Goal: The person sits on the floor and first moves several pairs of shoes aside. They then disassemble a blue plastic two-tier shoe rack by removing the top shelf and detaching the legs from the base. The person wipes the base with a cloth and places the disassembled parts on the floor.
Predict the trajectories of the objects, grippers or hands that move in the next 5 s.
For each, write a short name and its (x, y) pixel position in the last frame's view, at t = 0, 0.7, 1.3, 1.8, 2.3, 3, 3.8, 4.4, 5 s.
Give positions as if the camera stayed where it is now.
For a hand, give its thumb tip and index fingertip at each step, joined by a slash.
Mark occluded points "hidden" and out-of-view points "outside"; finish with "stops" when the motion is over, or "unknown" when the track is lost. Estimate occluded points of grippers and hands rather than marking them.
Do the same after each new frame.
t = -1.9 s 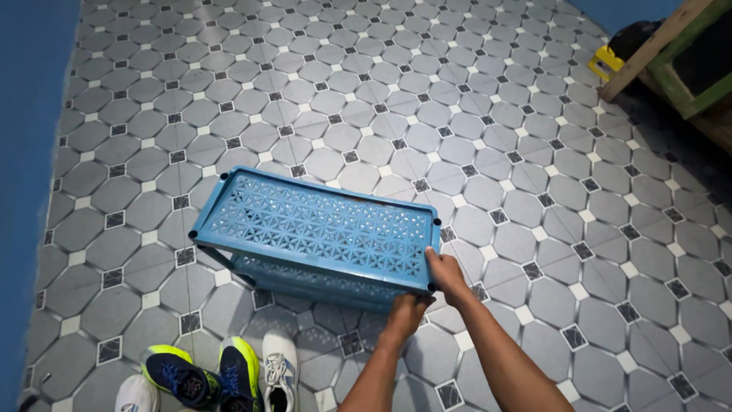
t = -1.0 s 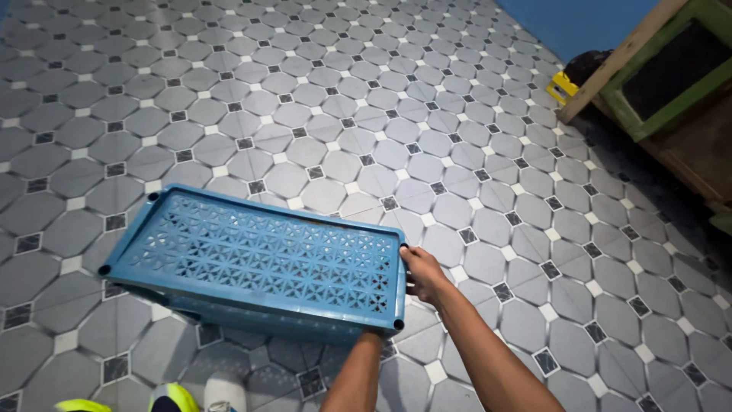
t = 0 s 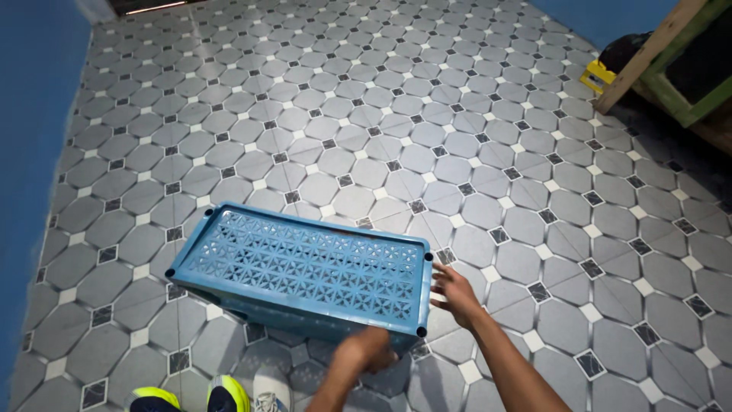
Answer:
blue perforated plastic shelf: (309, 268) (306, 261) (309, 268) (307, 267) (307, 269) (311, 275) (318, 258) (305, 274) (346, 273)
left hand: (396, 347)/(388, 342) (458, 250)/(430, 247) (442, 258)/(435, 243) (441, 264)/(432, 253) (445, 259)/(435, 247) (407, 361)/(442, 316) (423, 327)/(437, 291) (422, 337)/(459, 270) (214, 269)/(186, 284)
right hand: (438, 281)/(434, 263) (422, 269)/(421, 260) (409, 277)/(422, 265) (411, 272)/(411, 266) (431, 301)/(419, 313) (433, 334)/(425, 326) (434, 337)/(434, 318) (442, 276)/(423, 281) (453, 275)/(452, 280)

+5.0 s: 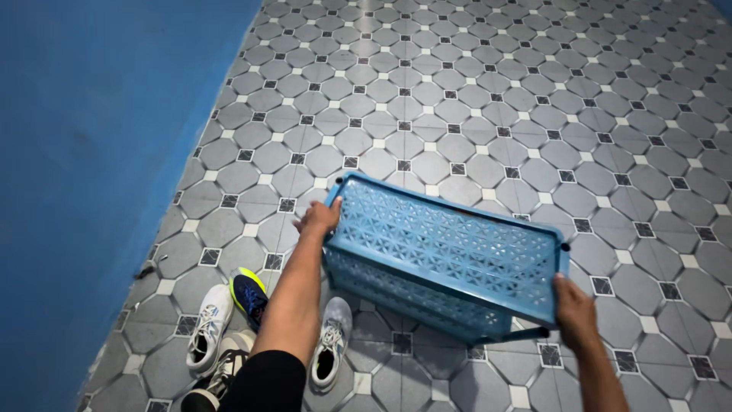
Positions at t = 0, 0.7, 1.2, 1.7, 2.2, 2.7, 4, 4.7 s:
blue perforated plastic shelf: (444, 244) (454, 242) (463, 249) (464, 242) (470, 240) (466, 243) (493, 194) (499, 197)
left hand: (338, 201)/(312, 206) (335, 195)/(334, 216) (338, 215)/(337, 230) (314, 217)/(339, 224) (312, 228)/(339, 231) (340, 209)/(340, 193) (331, 207)/(338, 192) (332, 154)/(355, 160)
right hand: (558, 279)/(552, 285) (566, 269)/(566, 277) (513, 255)/(534, 239) (353, 263)/(321, 243) (357, 257)/(326, 238) (355, 264)/(324, 244) (378, 117)/(401, 130) (432, 94)/(462, 106)

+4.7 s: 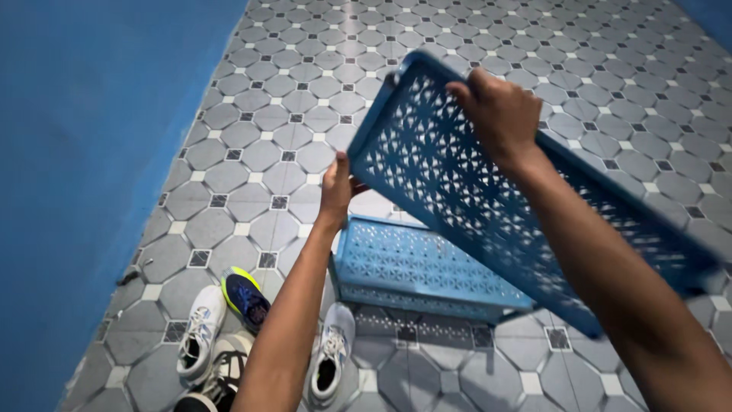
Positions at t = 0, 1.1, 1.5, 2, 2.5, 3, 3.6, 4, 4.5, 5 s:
blue perforated plastic shelf: (509, 195) (591, 344) (580, 396) (564, 400) (556, 409) (552, 392) stops
blue plastic tube leg: (334, 275) (334, 275) (334, 275) (334, 275) (334, 275) (334, 275) (332, 262) (337, 255) (327, 228) (375, 234)
left hand: (340, 153)/(362, 158) (580, 369)/(573, 331) (524, 375)/(519, 363) (449, 368)/(442, 360) (433, 362)/(427, 356) (387, 310)/(380, 309) (354, 269)/(341, 262) (340, 258)/(348, 265) (359, 271)/(344, 256) (357, 273)/(337, 250)
right hand: (447, 88)/(477, 100) outside outside outside outside (492, 332)/(488, 326) (322, 263)/(328, 250) (323, 238)/(331, 258) (314, 218)/(319, 229) (366, 216)/(380, 204)

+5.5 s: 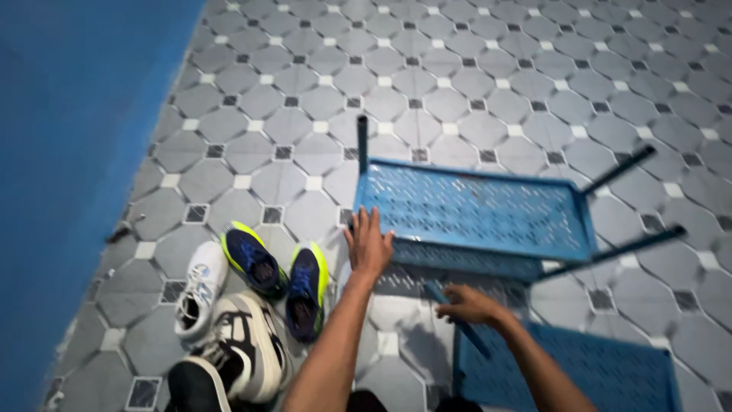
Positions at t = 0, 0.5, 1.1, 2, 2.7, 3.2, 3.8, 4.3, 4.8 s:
blue plastic tube leg: (460, 320) (484, 347) hidden hidden hidden hidden (502, 361) stops
blue plastic tube leg: (363, 144) (363, 144) (363, 144) (371, 141) (367, 142) (409, 150) (519, 300) (544, 356) (551, 358)
left hand: (392, 235)/(374, 209) (397, 245)/(380, 216) (393, 233)/(371, 204) (399, 217)/(370, 176) (404, 215)/(366, 177) (404, 220)/(366, 182) (444, 237)/(424, 209) (496, 278)/(481, 239) (530, 276)/(533, 233)
right hand: (439, 303)/(440, 297) (489, 339)/(496, 330) (433, 231)/(433, 238) (359, 129)/(361, 146) (352, 134)/(364, 146) (401, 143)/(408, 137) (516, 294)/(517, 282) (522, 350)/(536, 346) (598, 289)/(614, 283)

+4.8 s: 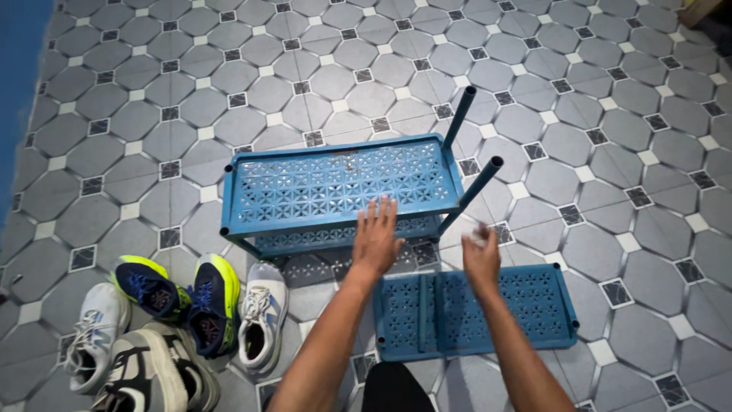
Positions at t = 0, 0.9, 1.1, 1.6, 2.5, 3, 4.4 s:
blue plastic tube leg: (479, 184) (488, 188) (486, 188) (485, 186) (492, 254) (478, 306) (471, 315)
left hand: (401, 242)/(392, 201) (450, 236)/(460, 193) (449, 239)/(458, 193) (447, 239)/(455, 191) (447, 234)/(454, 193) (448, 236)/(456, 193) (435, 221)/(433, 164)
right hand: (465, 237)/(480, 228) (480, 167)/(468, 190) (470, 176)/(472, 198) (471, 176)/(468, 186) (488, 245)/(485, 251) (466, 289)/(473, 286) (456, 99)/(454, 112)

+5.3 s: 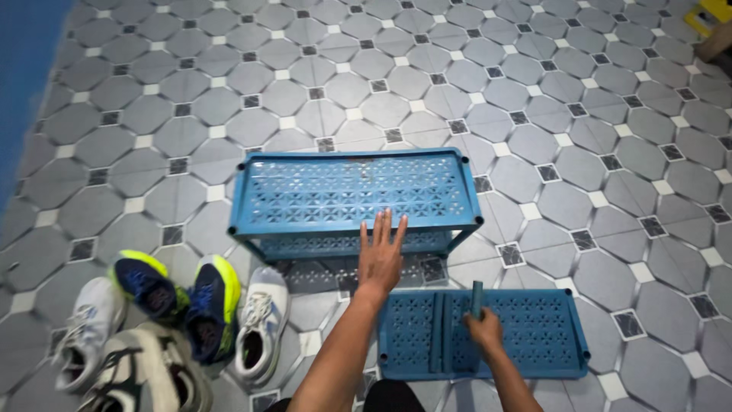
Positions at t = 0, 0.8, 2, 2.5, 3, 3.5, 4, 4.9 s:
blue perforated shelf with stain: (355, 192) (355, 192) (365, 197) (368, 198) (370, 194) (364, 199) (372, 197) (391, 191)
left hand: (398, 255)/(404, 218) (265, 267)/(235, 250) (230, 239)/(227, 232) (243, 246)/(242, 241) (261, 247)/(259, 245) (256, 248)/(255, 235) (251, 253)/(249, 241) (257, 192)/(247, 173)
right hand: (464, 309)/(473, 308) (318, 258)/(316, 233) (236, 238)/(213, 231) (232, 252)/(238, 235) (246, 244)/(254, 235) (241, 259)/(255, 240) (254, 246)/(247, 232) (245, 152)/(270, 144)

